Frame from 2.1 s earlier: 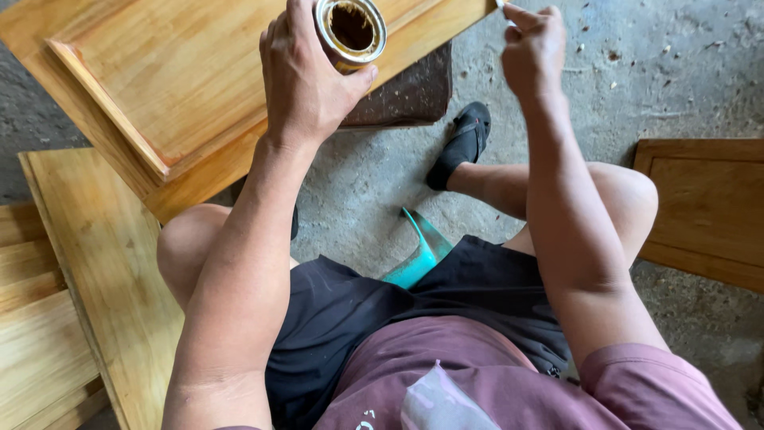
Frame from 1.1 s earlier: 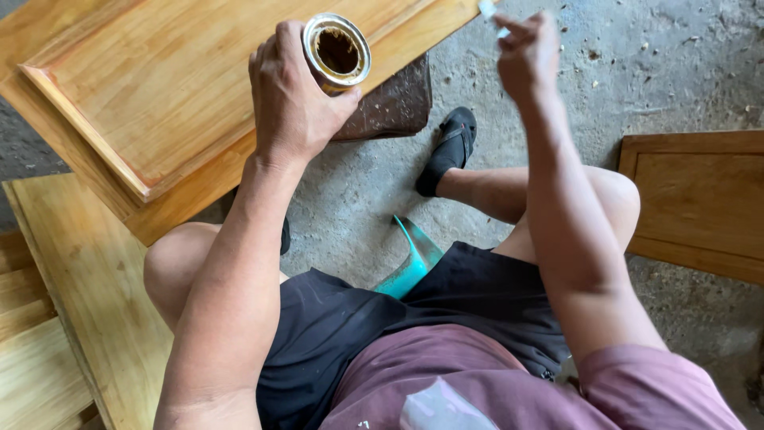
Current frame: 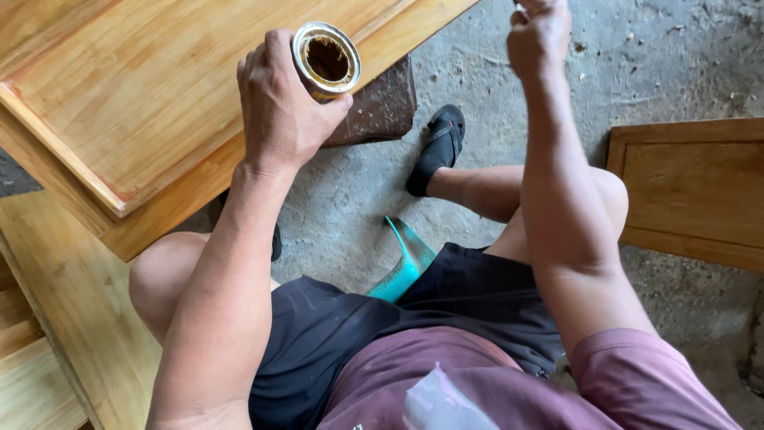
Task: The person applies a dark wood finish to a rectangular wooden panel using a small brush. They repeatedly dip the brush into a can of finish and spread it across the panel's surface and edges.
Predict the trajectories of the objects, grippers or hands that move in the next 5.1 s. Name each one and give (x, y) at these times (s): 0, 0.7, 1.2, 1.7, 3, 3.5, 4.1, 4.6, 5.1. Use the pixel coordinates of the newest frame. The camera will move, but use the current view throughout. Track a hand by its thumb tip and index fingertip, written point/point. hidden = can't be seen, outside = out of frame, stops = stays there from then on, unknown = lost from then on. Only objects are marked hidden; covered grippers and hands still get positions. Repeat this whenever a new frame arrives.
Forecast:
small open tin can of finish: (325, 62) (313, 52) (293, 46) (275, 45) (303, 229) (296, 223) (230, 198) (120, 73) (296, 279)
small knife-like applicator: (518, 5) (468, 17) (472, 12) (405, 87) (353, 100) (368, 55) outside (415, 192) (386, 225)
framed wooden door panel with recessed handle: (203, 84) (203, 84) (203, 84) (203, 84) (203, 84) (203, 84) (246, 57) (303, 76) (319, 130)
left hand: (348, 92)/(302, 49) (337, 87)/(289, 39) (322, 74)/(266, 24) (307, 73)/(248, 25) (322, 246)/(281, 222) (312, 238)/(268, 213) (243, 206)/(208, 187) (127, 86)/(76, 46) (311, 287)/(263, 262)
right hand: (520, 19)/(511, 2) (475, 45)/(476, 25) (470, 24)/outside (430, 79)/(420, 85) (379, 106)/(362, 95) (394, 62)/(383, 54) (457, 12)/(466, 15) (403, 211)/(414, 215) (417, 235)/(405, 224)

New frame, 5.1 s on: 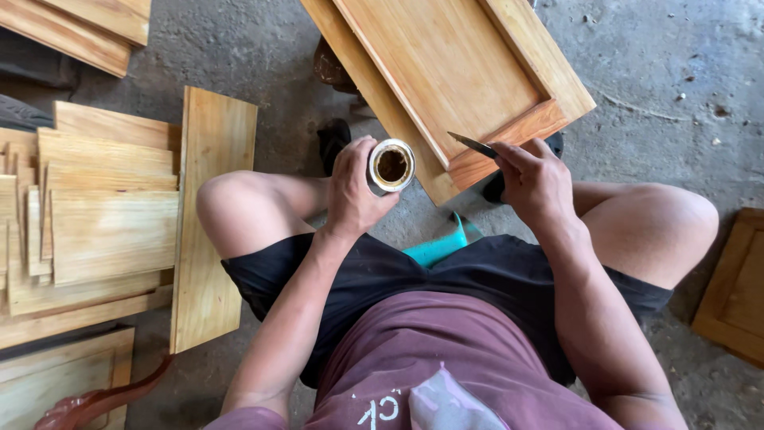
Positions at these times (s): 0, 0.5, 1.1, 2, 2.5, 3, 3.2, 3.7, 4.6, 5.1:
small open tin can of finish: (389, 166) (408, 166) (412, 130) (399, 2) (397, 4) (395, 6) (391, 5) outside (427, 24) (464, 40)
small knife-like applicator: (477, 147) (451, 173) (501, 147) (482, 57) (478, 56) (466, 47) (454, 28) outside (558, 102) (546, 110)
left hand: (396, 182)/(372, 136) (409, 186)/(396, 141) (421, 154)/(399, 102) (416, 19)/outside unknown
right hand: (503, 163)/(495, 149) (480, 186)/(468, 168) (531, 160)/(529, 155) (508, 77)/(496, 58) (500, 66)/(486, 59) (492, 58)/(480, 54) (480, 43)/(463, 32) (542, 17)/(541, 18) (580, 116)/(574, 111) (575, 116)/(566, 107)

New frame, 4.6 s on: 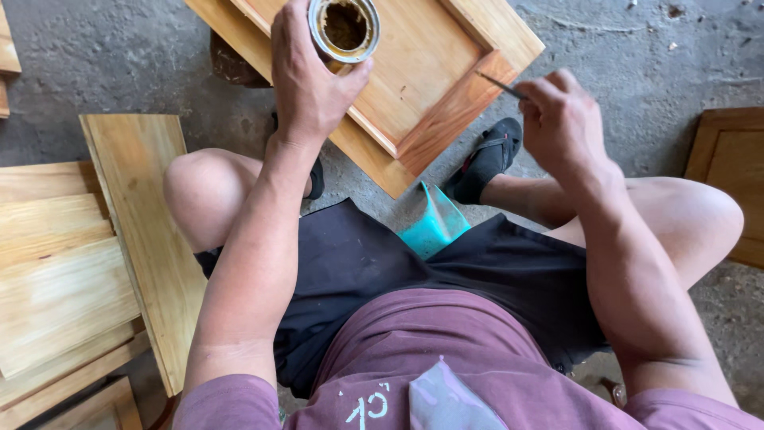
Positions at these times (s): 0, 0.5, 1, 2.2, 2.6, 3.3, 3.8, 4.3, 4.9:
small open tin can of finish: (344, 30) (388, 42) (343, 119) (300, 99) (305, 85) (311, 89) (309, 90) (313, 92) (304, 87)
small knife-like applicator: (503, 86) (492, 95) (544, 32) (418, 131) (404, 130) (402, 116) (409, 164) (395, 195) (413, 130)
framed wooden door panel with recessed handle: (376, 50) (376, 50) (376, 57) (315, 97) stops
left hand: (367, 55)/outside (405, 69)/(368, 9) (368, 138)/(326, 110) (328, 117)/(269, 82) (332, 105)/(273, 67) (335, 103)/(286, 77) (334, 105)/(283, 76) (334, 105)/(284, 78) (331, 108)/(271, 67)
right hand: (526, 98)/(520, 94) (522, 98)/(511, 89) (560, 54)/(561, 60) (439, 142)/(431, 135) (430, 141)/(415, 132) (433, 127)/(418, 124) (433, 166)/(421, 160) (423, 196)/(407, 191) (434, 133)/(413, 129)

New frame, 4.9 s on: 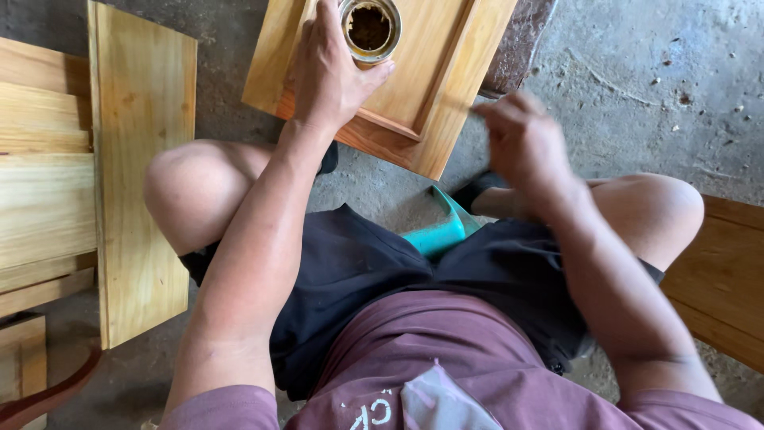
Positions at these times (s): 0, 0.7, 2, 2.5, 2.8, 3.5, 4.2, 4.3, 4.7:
small open tin can of finish: (369, 30) (365, 25) (367, 23) (373, 29) (398, 21) outside outside outside outside
small knife-like applicator: (470, 109) (515, 62) (497, 64) (515, 73) outside outside outside outside outside
left hand: (388, 62)/outside (387, 58)/(348, 2) (390, 59)/(351, 6) (395, 62)/outside (416, 54)/outside outside outside outside outside
right hand: (491, 118)/(472, 107) (526, 76)/(519, 56) (525, 75)/(513, 65) (533, 73)/(520, 70) outside outside outside outside outside

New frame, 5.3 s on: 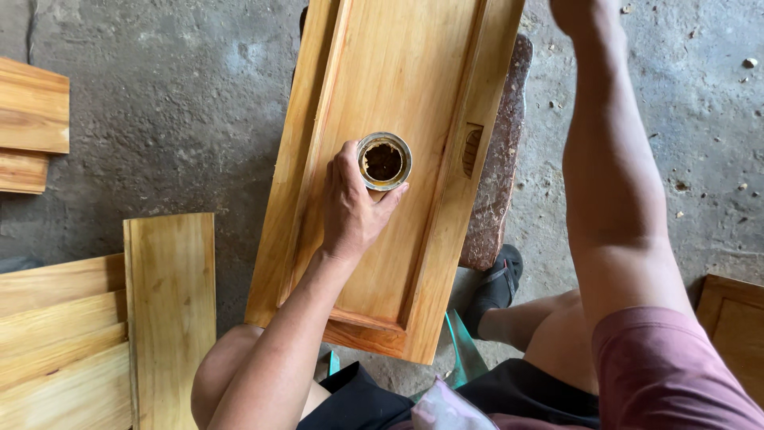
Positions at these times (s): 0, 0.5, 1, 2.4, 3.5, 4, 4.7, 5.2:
small open tin can of finish: (383, 161) (384, 163) (384, 163) (300, 132) (304, 140) stops
small knife-like applicator: hidden hidden (505, 25) (482, 3) (395, 36) (389, 37) (380, 34) (408, 34)
framed wooden door panel with recessed handle: (392, 143) (392, 143) (392, 143) (409, 113) (377, 141) stops
left hand: (405, 184)/(359, 139) (402, 187)/(357, 140) (402, 188)/(358, 140) (334, 155)/(261, 114) (338, 165)/(268, 124) stops
right hand: (559, 10)/(550, 8) (562, 15)/(552, 13) (540, 36)/(529, 31) (469, 43)/(490, 34) (408, 58)/(403, 38) (411, 62)/(399, 40) (407, 46)/(392, 26) (433, 41)/(415, 34)

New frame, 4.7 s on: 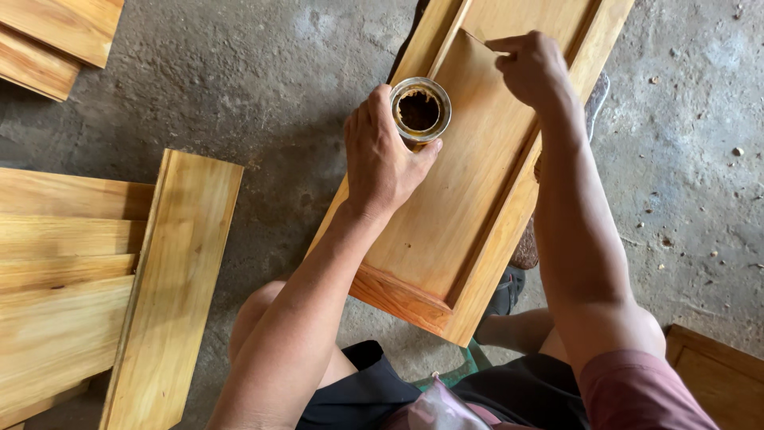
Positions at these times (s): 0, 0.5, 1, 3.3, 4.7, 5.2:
small open tin can of finish: (419, 111) (420, 109) (418, 102) (373, 134) (424, 266) (404, 271)
small knife-like applicator: (477, 41) (502, 47) (502, 0) (581, 217) (551, 226) (542, 218)
left hand: (436, 141)/(394, 86) (436, 140)/(394, 84) (434, 134)/(395, 81) (399, 140)/(366, 139) (444, 287)/(404, 249) (430, 288)/(384, 257)
right hand: (499, 57)/(491, 36) (524, 59)/(508, 49) (507, 17)/(501, 7) (592, 228)/(591, 224) (561, 240)/(561, 230) (558, 234)/(558, 225)

